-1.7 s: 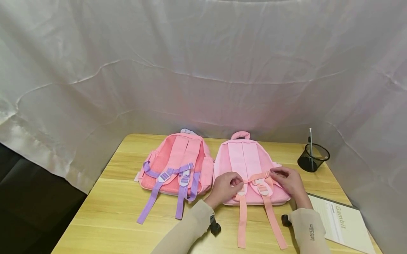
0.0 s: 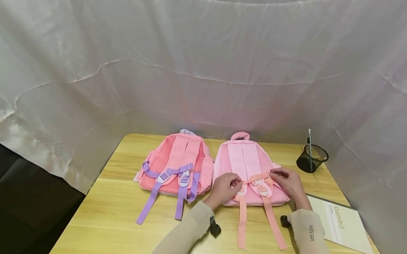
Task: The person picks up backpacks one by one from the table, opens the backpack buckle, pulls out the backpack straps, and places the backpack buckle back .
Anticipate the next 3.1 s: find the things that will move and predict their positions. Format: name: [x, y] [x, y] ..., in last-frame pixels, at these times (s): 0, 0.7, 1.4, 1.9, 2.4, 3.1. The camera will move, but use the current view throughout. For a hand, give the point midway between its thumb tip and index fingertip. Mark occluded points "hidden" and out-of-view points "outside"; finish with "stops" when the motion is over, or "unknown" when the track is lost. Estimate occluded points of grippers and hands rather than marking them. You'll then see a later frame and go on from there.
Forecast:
left hand: [243, 183] [243, 183] [243, 184] [243, 184] [241, 178] [236, 175]

